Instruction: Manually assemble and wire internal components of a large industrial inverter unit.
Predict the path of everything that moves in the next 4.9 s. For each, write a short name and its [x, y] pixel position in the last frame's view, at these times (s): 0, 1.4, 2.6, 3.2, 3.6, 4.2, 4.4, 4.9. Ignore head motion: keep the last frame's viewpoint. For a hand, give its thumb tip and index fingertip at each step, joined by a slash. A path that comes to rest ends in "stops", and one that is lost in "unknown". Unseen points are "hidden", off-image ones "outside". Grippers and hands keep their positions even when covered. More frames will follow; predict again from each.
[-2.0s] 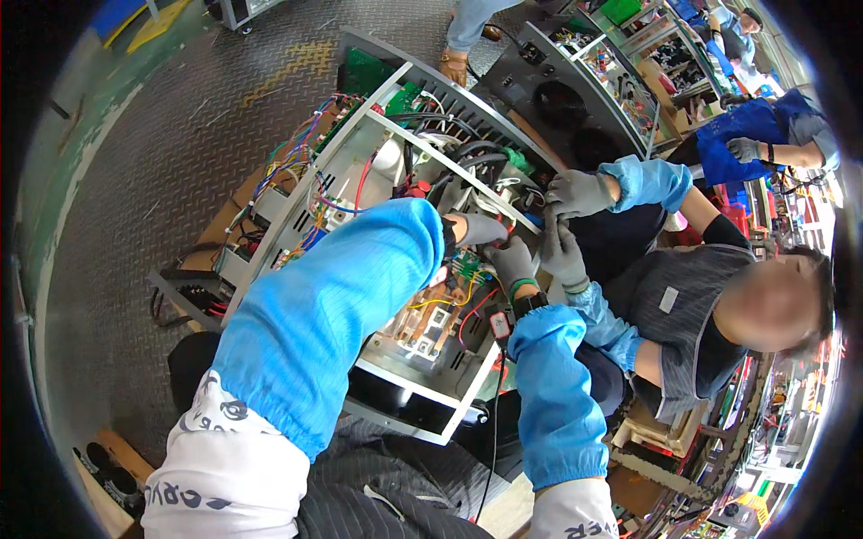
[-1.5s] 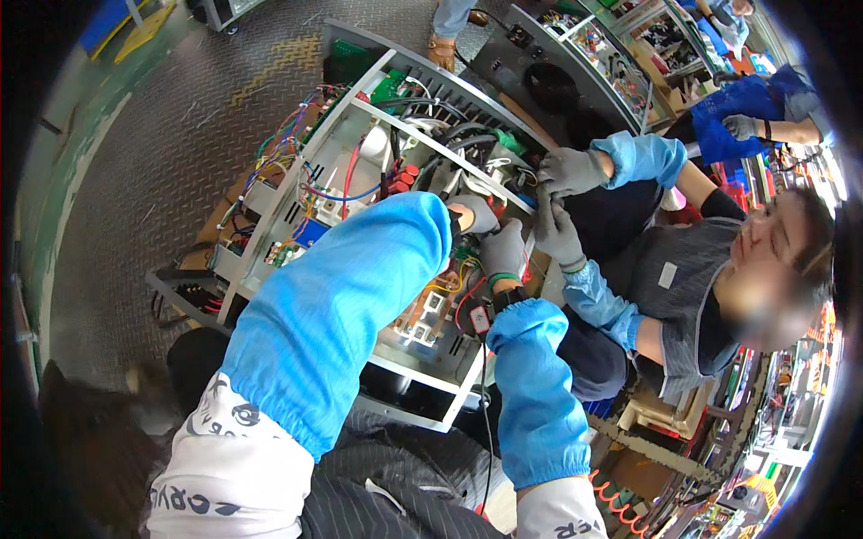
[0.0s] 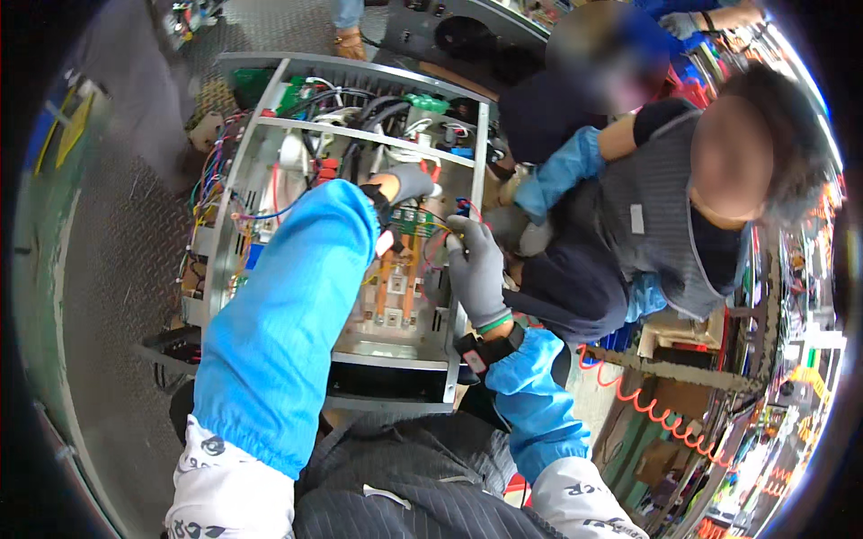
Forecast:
red wire bundle: [431, 171] [458, 172] [467, 174] [469, 173] [470, 173] [470, 176] [459, 173] [459, 174]
left hand: [440, 194]/[432, 192] [460, 202]/[447, 194] [440, 200]/[439, 193] [439, 197]/[438, 195] [443, 198]/[440, 194] [457, 200]/[450, 195] stops
right hand: [465, 243]/[463, 226] [442, 256]/[440, 238] [452, 263]/[442, 243] [448, 257]/[443, 243] stops

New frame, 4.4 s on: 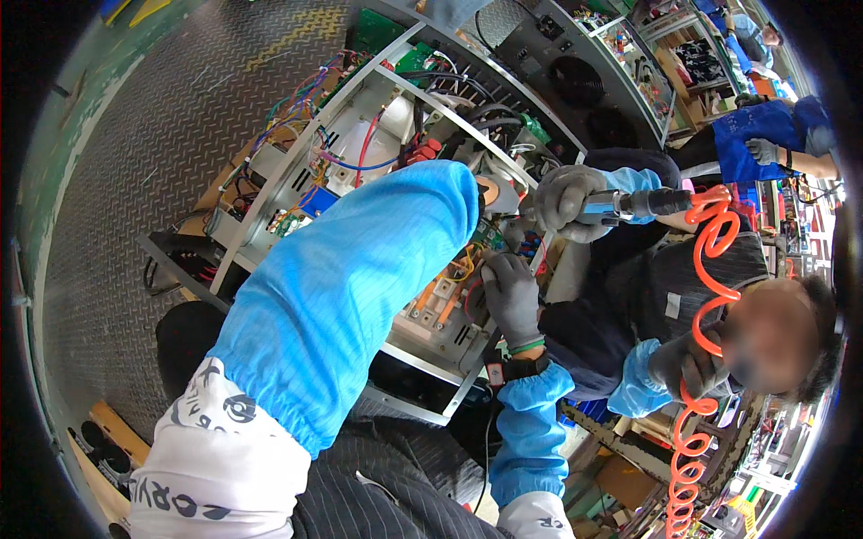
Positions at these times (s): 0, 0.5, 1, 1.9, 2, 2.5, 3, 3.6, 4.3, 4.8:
right hand: [490, 274]/[489, 255] [490, 270]/[490, 255] [489, 272]/[490, 255] [491, 269]/[489, 253] [491, 269]/[491, 254] [490, 274]/[489, 254] [491, 270]/[489, 254] [489, 269]/[490, 252] [486, 279]/[489, 252] [511, 240]/[502, 234]

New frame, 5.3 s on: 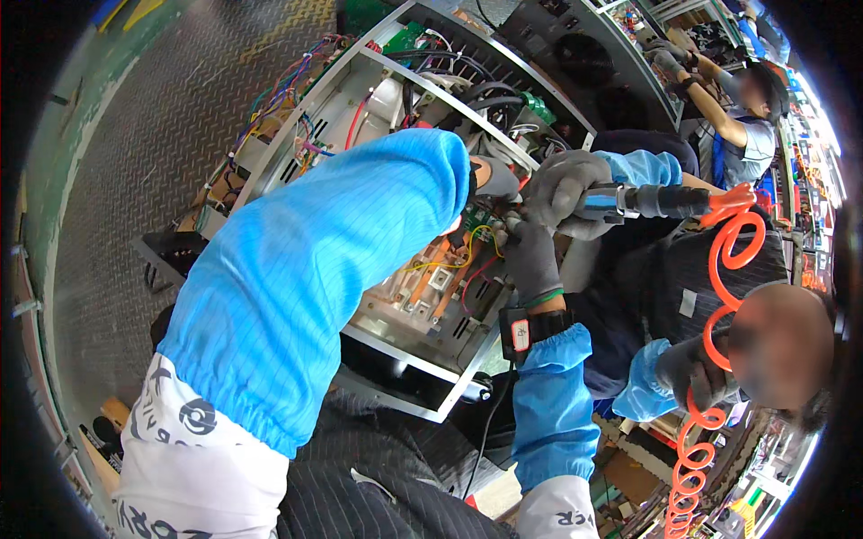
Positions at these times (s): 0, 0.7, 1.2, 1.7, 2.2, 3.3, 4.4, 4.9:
red wire bundle: [522, 182] [534, 182] [533, 178] [514, 154] hidden [517, 194] hidden hidden
left hand: [516, 206]/[508, 194] [520, 202]/[504, 191] [518, 205]/[506, 196] [497, 178]/[483, 175] [508, 208]/[504, 197] [527, 194]/[526, 192] [520, 198]/[513, 193] [524, 193]/[507, 200]
right hand: [504, 232]/[507, 229] [511, 231]/[510, 211] [504, 235]/[502, 221] [486, 237]/[492, 220] [528, 216]/[527, 213] [528, 224]/[530, 214] [547, 245]/[547, 230] [545, 241]/[544, 235]

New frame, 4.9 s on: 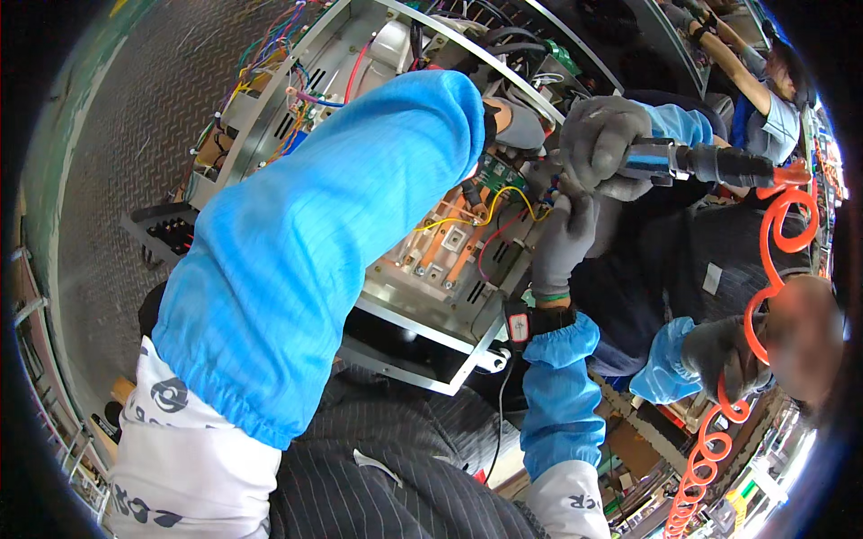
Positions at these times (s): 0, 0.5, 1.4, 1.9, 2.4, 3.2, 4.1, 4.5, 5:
left hand: [540, 146]/[521, 153] [541, 144]/[520, 148] [542, 149]/[528, 150] [538, 151]/[525, 151] [536, 149]/[523, 149] [528, 145]/[521, 141] [457, 125]/[443, 115] [472, 139]/[463, 132] [483, 119]/[482, 120]
right hand: [564, 198]/[563, 192] [565, 197]/[562, 181] [567, 201]/[567, 185] [568, 201]/[567, 184] [567, 199]/[566, 182] [562, 196]/[561, 181] [526, 139]/[517, 124] [522, 148]/[525, 141] [501, 128]/[493, 134]

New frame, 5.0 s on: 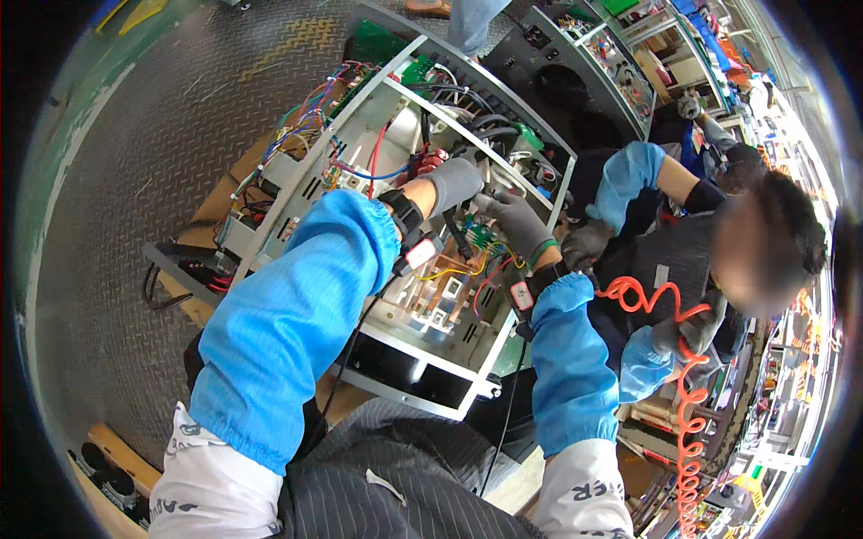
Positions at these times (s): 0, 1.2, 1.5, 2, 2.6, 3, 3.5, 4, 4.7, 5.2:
left hand: [470, 192]/[468, 192] [470, 199]/[464, 195] [472, 197]/[463, 194] [482, 194]/[468, 189] [484, 186]/[475, 183] [480, 175]/[472, 175] [484, 182]/[471, 179] [489, 176]/[477, 182] [486, 198]/[471, 198] [472, 198]/[464, 196]
right hand: [488, 199]/[481, 204] [510, 208]/[507, 198] [509, 206]/[511, 202] [494, 205]/[491, 209] [496, 209]/[499, 219] [495, 207]/[496, 212] [493, 206]/[491, 204] [493, 209]/[491, 206] [492, 208]/[487, 202] [498, 206]/[497, 197]

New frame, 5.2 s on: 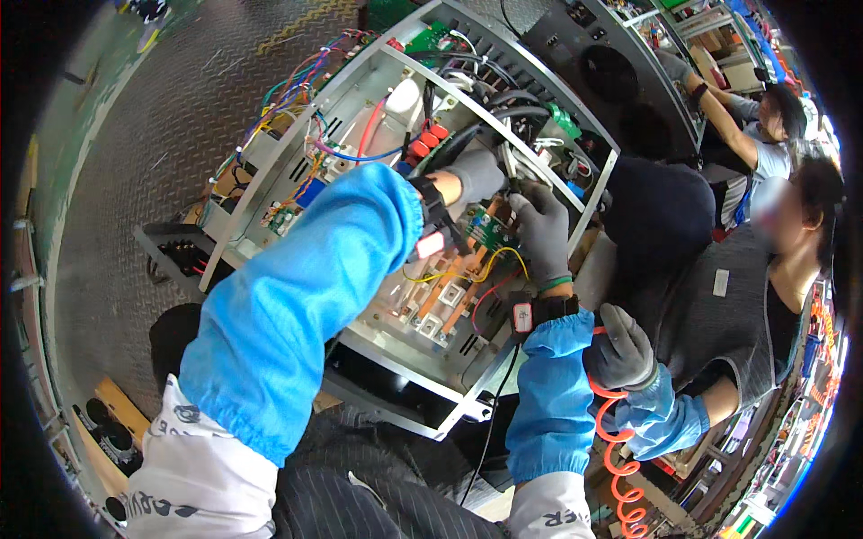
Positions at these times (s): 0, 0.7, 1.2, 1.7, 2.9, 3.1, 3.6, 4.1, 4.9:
thick grey-sleeved cable: [510, 160] [519, 164] [518, 162] [524, 165] [528, 162] [538, 166] [525, 164] [523, 159] [516, 160]
left hand: [490, 186]/[482, 183] [510, 180]/[498, 181] [509, 178]/[500, 180] [514, 179]/[516, 184] [519, 178]/[517, 178] [539, 175]/[526, 187] [526, 179]/[505, 177] [529, 176]/[507, 188] [504, 176]/[496, 182]
right hand: [517, 199]/[517, 187] [517, 199]/[514, 194] [522, 205]/[514, 203] [515, 197]/[514, 199] [535, 168]/[524, 173] [540, 172]/[531, 176] [511, 196]/[514, 189] [515, 188]/[515, 185] [518, 186]/[523, 179]

